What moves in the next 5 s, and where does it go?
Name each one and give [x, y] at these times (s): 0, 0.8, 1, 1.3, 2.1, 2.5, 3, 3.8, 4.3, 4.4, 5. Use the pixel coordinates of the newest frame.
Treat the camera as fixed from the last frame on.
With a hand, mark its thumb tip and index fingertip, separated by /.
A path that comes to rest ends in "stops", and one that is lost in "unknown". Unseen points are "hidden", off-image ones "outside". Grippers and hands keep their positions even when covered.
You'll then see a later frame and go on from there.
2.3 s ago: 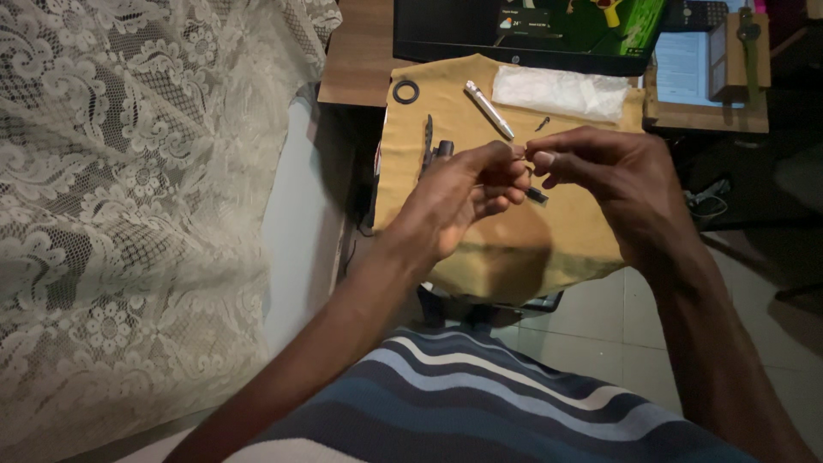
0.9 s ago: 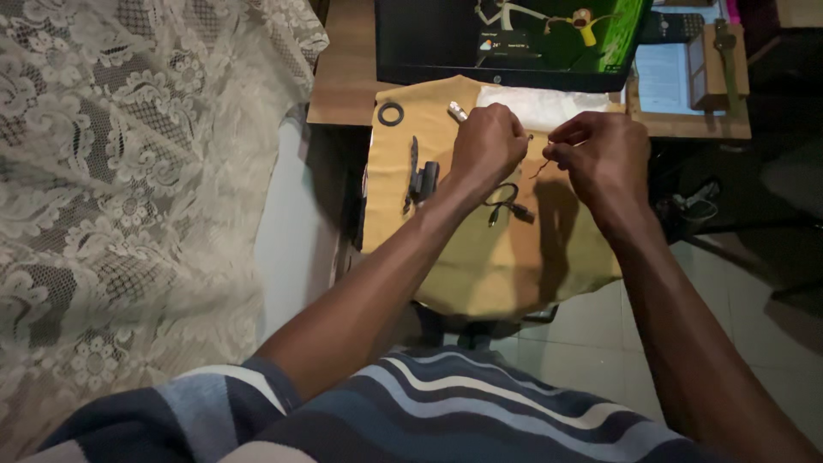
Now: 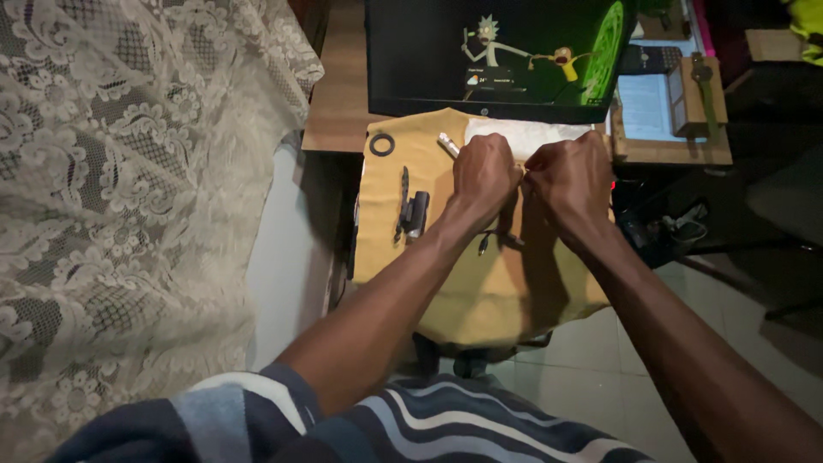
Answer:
left hand: [512, 165]/[502, 171] [492, 184]/[485, 188] [483, 188]/[482, 185] [480, 195]/[486, 186] [476, 189]/[495, 194] [480, 187]/[493, 192] [500, 197]/[490, 178] [481, 175]/[493, 176] [504, 194]/[479, 178] [487, 175]/[473, 164] [475, 178]/[492, 187]
right hand: [530, 175]/[536, 166] [516, 172]/[517, 161] [511, 180]/[499, 172] [513, 196]/[504, 187] [538, 184]/[523, 185] [536, 182]/[518, 184] [542, 172]/[513, 179] [535, 173]/[506, 177] [527, 168]/[502, 186] [526, 169]/[505, 185] [541, 175]/[515, 185]

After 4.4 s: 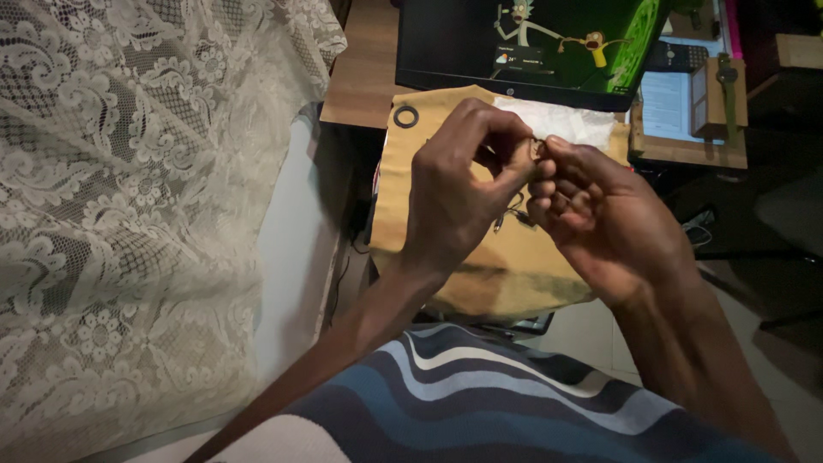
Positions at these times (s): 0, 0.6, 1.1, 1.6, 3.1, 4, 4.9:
thin black twist tie: [538, 148] [545, 154] [536, 163] [536, 161] [536, 157] [532, 174] [526, 191]
left hand: [533, 144]/[522, 132] [517, 150]/[531, 161] [521, 163]/[523, 167] [523, 164]/[517, 152] [514, 160]/[526, 169] [527, 186]/[523, 175] [520, 199]/[516, 191]
right hand: [567, 145]/[546, 158] [582, 151]/[554, 160] [563, 159]/[547, 168] [559, 164]/[548, 173] [568, 162]/[543, 173] [560, 165]/[538, 181] [545, 187]/[528, 196]

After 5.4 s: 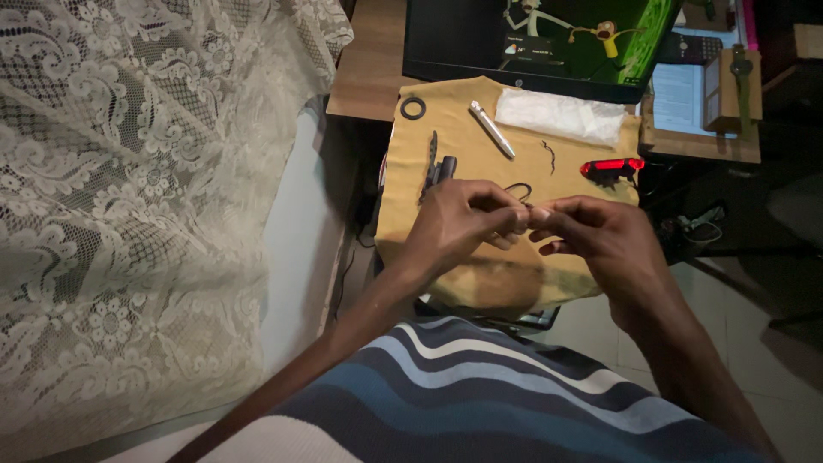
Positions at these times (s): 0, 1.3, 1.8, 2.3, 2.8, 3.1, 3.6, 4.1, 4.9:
short black USB cable: [518, 190] [518, 190] [518, 190] [518, 190] [518, 190] [518, 190] [524, 193] [530, 182] [542, 157]
thin black twist tie: [530, 208] [569, 191] [560, 194] [551, 183] [549, 187] [554, 183] [553, 193] hidden hidden
left hand: [521, 213]/[522, 214] [513, 212]/[501, 209] [519, 203]/[504, 204] [542, 183]/[540, 195] [538, 189]/[534, 191] [537, 186]/[535, 179] [514, 212]/[500, 215] [522, 202]/[510, 206] [516, 187]/[513, 169]
right hand: [544, 217]/[536, 218] [575, 196]/[582, 188] [565, 201]/[572, 194] [562, 187]/[566, 180] [574, 200]/[570, 195] [573, 192]/[574, 188] [562, 199]/[571, 190] [539, 209]/[546, 197] [543, 191]/[529, 184]

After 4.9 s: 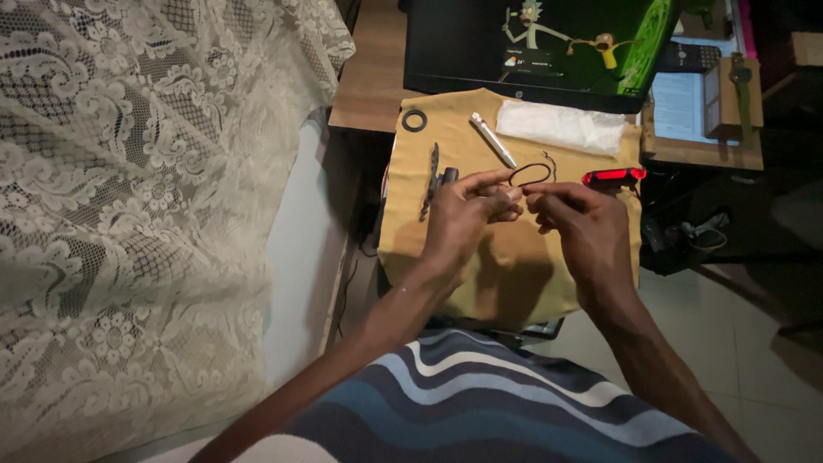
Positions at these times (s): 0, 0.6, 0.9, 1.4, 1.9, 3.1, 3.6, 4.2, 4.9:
short black USB cable: [530, 175] [515, 177] [520, 177] [518, 180] [521, 180] [507, 188] [518, 187] [534, 193] [528, 233]
left hand: [515, 194]/[511, 176] [498, 176]/[503, 167] [506, 187]/[512, 180] [513, 181]/[510, 180] [515, 184]/[518, 179] [498, 180]/[506, 183] [505, 186]/[511, 187] [519, 192]/[528, 192] [523, 231]/[529, 228]
right hand: [541, 198]/[527, 190] [552, 190]/[530, 198] [524, 205]/[520, 205] [529, 204]/[513, 192] [532, 205]/[515, 192] [519, 224]/[509, 231] [540, 215]/[542, 204] [550, 198]/[563, 185] [553, 240]/[548, 221]

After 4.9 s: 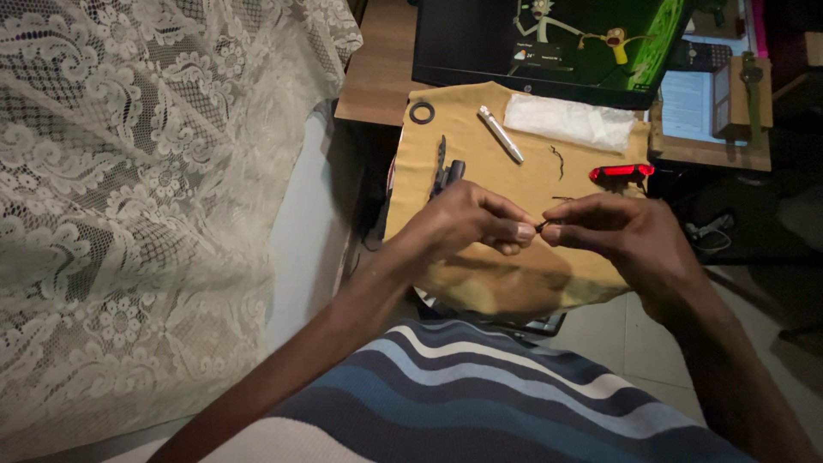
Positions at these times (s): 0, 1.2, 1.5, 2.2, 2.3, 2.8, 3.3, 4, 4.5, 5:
short black USB cable: [539, 228] [534, 213] [533, 202] [534, 198] [535, 194] [542, 181] [531, 178] [526, 172] stops
thin black twist tie: [563, 198] [563, 198] [563, 198] [570, 202] [570, 200] [532, 170] [513, 174] stops
left hand: [528, 230]/[534, 226] [510, 222]/[525, 233] [507, 211]/[525, 217] [507, 207]/[524, 213] [511, 204]/[528, 210] [522, 190]/[536, 195] [513, 188]/[521, 195] [508, 183]/[513, 179] [508, 181]/[512, 176] [511, 173]/[513, 165]
right hand: [558, 239]/[554, 220] [582, 202]/[595, 192] [579, 206]/[590, 198] [576, 209]/[587, 203] [575, 204]/[589, 200] [554, 193]/[547, 195] [541, 192]/[535, 187] [537, 185]/[525, 193] [541, 180]/[523, 188] [534, 192]/[520, 189]

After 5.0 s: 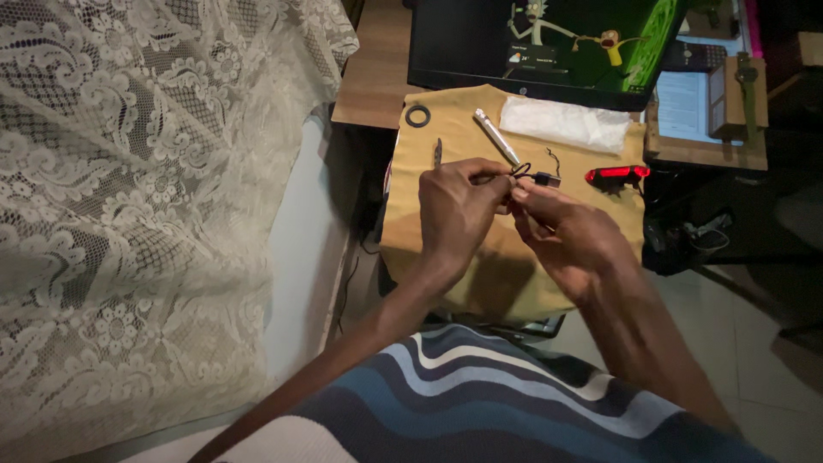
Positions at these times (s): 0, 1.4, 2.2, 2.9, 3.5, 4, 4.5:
short black USB cable: [522, 174] [531, 240] [525, 223] [537, 212] [528, 202] [534, 199] [547, 212]
thin black twist tie: [513, 174] hidden hidden hidden hidden [537, 181] [533, 172]
left hand: [508, 175]/[510, 168] [497, 226]/[503, 234] [506, 217]/[515, 223] [513, 204]/[514, 217] [512, 186]/[519, 206] [512, 180]/[522, 197] [517, 182]/[519, 180]
right hand: [531, 195]/[517, 191] [525, 220]/[506, 215] [535, 205]/[530, 210] [536, 229]/[534, 203] [551, 205]/[538, 195] [547, 198]/[542, 190] [551, 196]/[539, 185]

